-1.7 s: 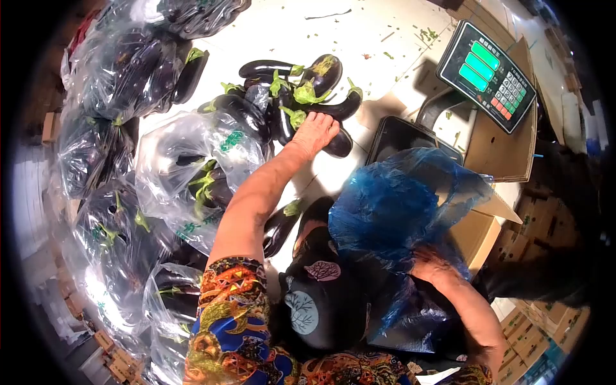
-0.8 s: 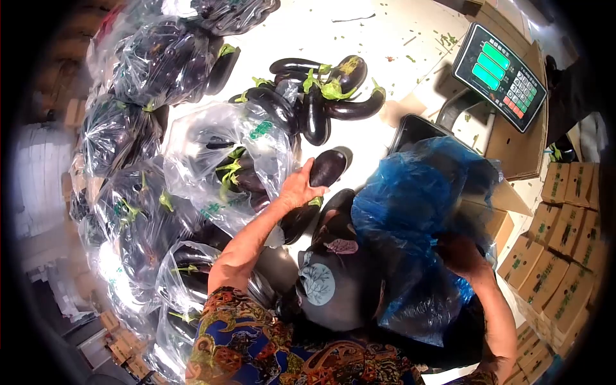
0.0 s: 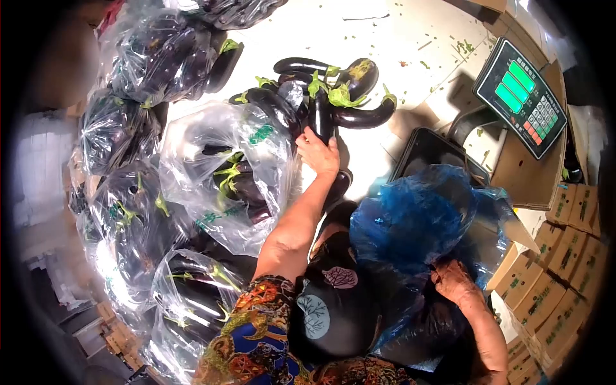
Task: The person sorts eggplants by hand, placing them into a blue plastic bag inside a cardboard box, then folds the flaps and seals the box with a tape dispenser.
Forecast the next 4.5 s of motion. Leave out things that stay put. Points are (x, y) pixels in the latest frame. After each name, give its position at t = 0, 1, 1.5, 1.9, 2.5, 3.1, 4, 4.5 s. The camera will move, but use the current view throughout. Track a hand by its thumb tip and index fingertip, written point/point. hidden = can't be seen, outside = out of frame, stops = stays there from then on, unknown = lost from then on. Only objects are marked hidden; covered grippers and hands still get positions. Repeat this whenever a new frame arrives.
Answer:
long eggplant with leafy green cap: (321, 117) (334, 174) (380, 189) (505, 336) (459, 345) hidden hidden hidden
slender glossy dark eggplant: (274, 108) (274, 108) (274, 108) hidden hidden hidden (271, 101) (297, 125)
blue plastic bag: (425, 241) (423, 237) (417, 239) (421, 250) (445, 250) (427, 234) (442, 245) (442, 245)
left hand: (333, 141)/(304, 127) (314, 181)/(354, 146) (359, 195)/(367, 151) (445, 332)/(493, 267) (433, 300)/(457, 309) (455, 262)/(461, 255) (297, 106)/(266, 112) (302, 140)/(293, 122)
right hand: (434, 274)/(432, 264) (435, 279)/(429, 267) (474, 261)/(474, 253) (490, 253)/(496, 243) (537, 272)/(527, 265) (529, 227)/(524, 231) (503, 273)/(518, 249) (547, 181)/(569, 182)

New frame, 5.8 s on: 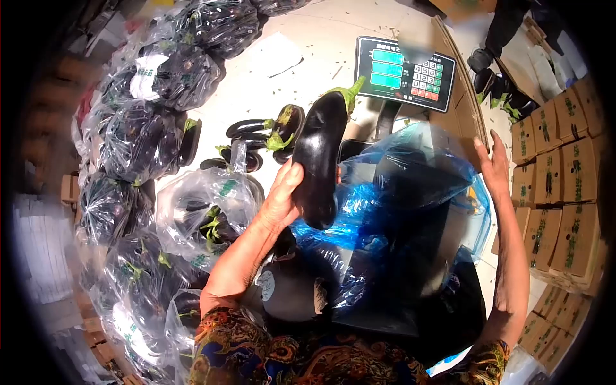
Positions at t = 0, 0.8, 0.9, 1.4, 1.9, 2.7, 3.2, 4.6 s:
slender glossy dark eggplant: (319, 156) (551, 212) (550, 232) (506, 283) (487, 273) (512, 257) (533, 241) (292, 193)
blue plastic bag: (390, 212) (390, 212) (390, 212) (390, 212) (390, 212) (390, 212) (390, 212) (374, 223)
left hand: (297, 167)/(325, 153) (507, 200)/(498, 191) (476, 219)/(475, 210) (418, 225)/(423, 214) (425, 234)/(435, 219) (563, 145)/(562, 107) (530, 211)/(517, 170) (304, 214)/(291, 190)
right hand: (478, 141)/(494, 132) (512, 243)/(511, 208) (522, 247)/(520, 221) (491, 280)/(490, 271) (477, 276)/(470, 270) (463, 272)/(464, 270) (517, 266)/(524, 249) (412, 174)/(411, 160)

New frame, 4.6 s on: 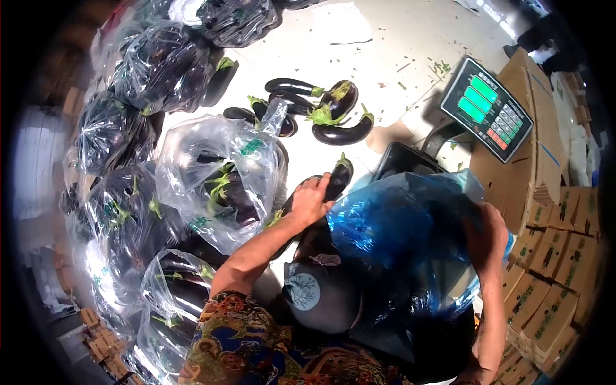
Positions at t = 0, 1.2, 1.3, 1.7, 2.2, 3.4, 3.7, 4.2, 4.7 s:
slender glossy dark eggplant: (334, 183) (338, 191) (338, 191) hidden hidden hidden hidden (347, 187) (344, 187)
fat eggplant with tan scar: (336, 102) (343, 108) (348, 115) (426, 249) (465, 271) (427, 313) (430, 308) hidden hidden
blue plastic bag: (404, 241) (405, 246) (404, 242) (412, 294) (412, 294) (448, 262) (416, 258) (424, 260) (436, 271)
left hand: (332, 205)/(326, 174) (314, 120)/(325, 115) (309, 131)/(326, 121) (344, 171)/(379, 182) (425, 195)/(431, 191) (448, 306)/(441, 270) (481, 244)/(470, 242) (337, 203)/(332, 175) (328, 164)/(340, 174)
right hand: (472, 218)/(478, 206) (476, 208)/(478, 199) (486, 209)/(486, 195) (449, 285)/(499, 218) (475, 307)/(483, 248) (531, 253)/(523, 252) (523, 247)/(519, 246) (541, 251)/(546, 241) (497, 272)/(509, 261)

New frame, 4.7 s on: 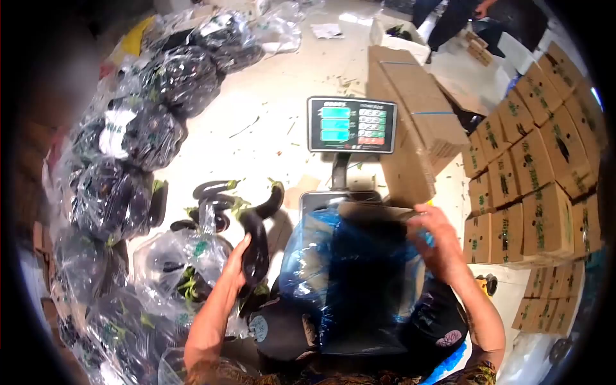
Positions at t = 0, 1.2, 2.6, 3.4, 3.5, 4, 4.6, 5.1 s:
large purple eggplant with green stem: (214, 221) hidden (214, 220) (266, 237) (312, 253) (411, 245) (373, 315) (386, 321)
blue plastic bag: (351, 269) (357, 267) (352, 281) (352, 281) (352, 281) (346, 281) (339, 282) (356, 282)
left hand: (246, 236)/(261, 239) (471, 208)/(459, 185) (218, 225)/(218, 213) (197, 215)/(215, 191) (250, 223)/(266, 199) (312, 227)/(354, 219) (375, 261)/(391, 229) (436, 212)/(437, 214)
right hand: (414, 239)/(414, 224) (401, 288)/(395, 275) (410, 218)/(410, 219) (389, 252)/(382, 235) (374, 268)/(362, 250) (487, 274)/(443, 228) (373, 322)/(363, 297) (380, 332)/(381, 303)

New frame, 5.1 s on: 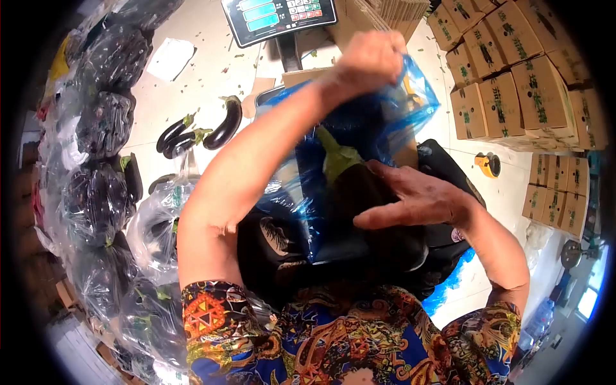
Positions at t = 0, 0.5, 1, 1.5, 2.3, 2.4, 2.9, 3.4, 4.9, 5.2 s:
large purple eggplant with green stem: (373, 207) (381, 176) (374, 193) (358, 199) (385, 129) (387, 137) (339, 111) (330, 185) (332, 193) (326, 196)
blue plastic bag: (332, 168) (328, 153) (331, 154) (327, 147) (321, 176) (321, 176) (352, 164) (361, 133) (321, 160) (319, 158)
open cardboard box: (351, 168) (351, 168) (351, 168) (351, 168) (351, 168) (351, 168) (351, 168) (351, 168) (327, 166) (328, 165)
left hand: (399, 56)/(402, 61) (344, 8)/(348, 10) (343, 20)/(348, 20) (335, 29)/(340, 23) (375, 175)/(393, 90) (387, 171)/(404, 93) (303, 53)/(329, 55) (361, 122)/(354, 136) (360, 192)/(359, 184) (344, 195)/(344, 193)
right hand: (362, 223)/(362, 185) (360, 140)/(369, 147) (338, 149)/(346, 143) (332, 166)/(327, 153) (366, 156)/(342, 122) (361, 148)/(349, 113) (381, 70)/(359, 78) (386, 46)/(376, 22) (366, 95)/(370, 88) (366, 97)/(372, 94)

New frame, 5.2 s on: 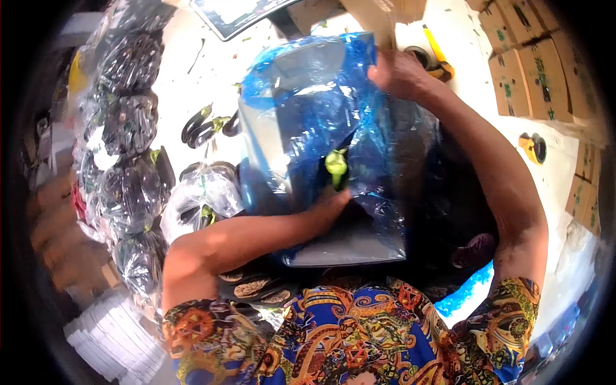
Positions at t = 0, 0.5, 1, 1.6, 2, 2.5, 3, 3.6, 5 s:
curved purple eggplant: (233, 123) (233, 123) (239, 105) (196, 130) (151, 152) (134, 152) (268, 109) (292, 118) (301, 178)
blue plastic bag: (327, 144) (339, 136) (354, 145) (354, 137) (331, 161) (331, 161) (331, 161) (331, 161) (321, 152)
left hand: (352, 187)/(356, 181) (368, 195)/(365, 186) (253, 118)/(234, 105) (177, 135)/(198, 118) (127, 167)/(158, 125) (105, 125)/(163, 85) (206, 104)/(302, 89) (239, 104)/(319, 100) (210, 139)/(225, 117)
right hand: (369, 72)/(378, 67) (375, 67)/(381, 63) (415, 63)/(408, 57) (444, 26)/(442, 24) (420, 20)/(411, 15) (245, 164)/(230, 113) (293, 79)/(276, 69) (295, 76)/(298, 75) (283, 223)/(311, 189)

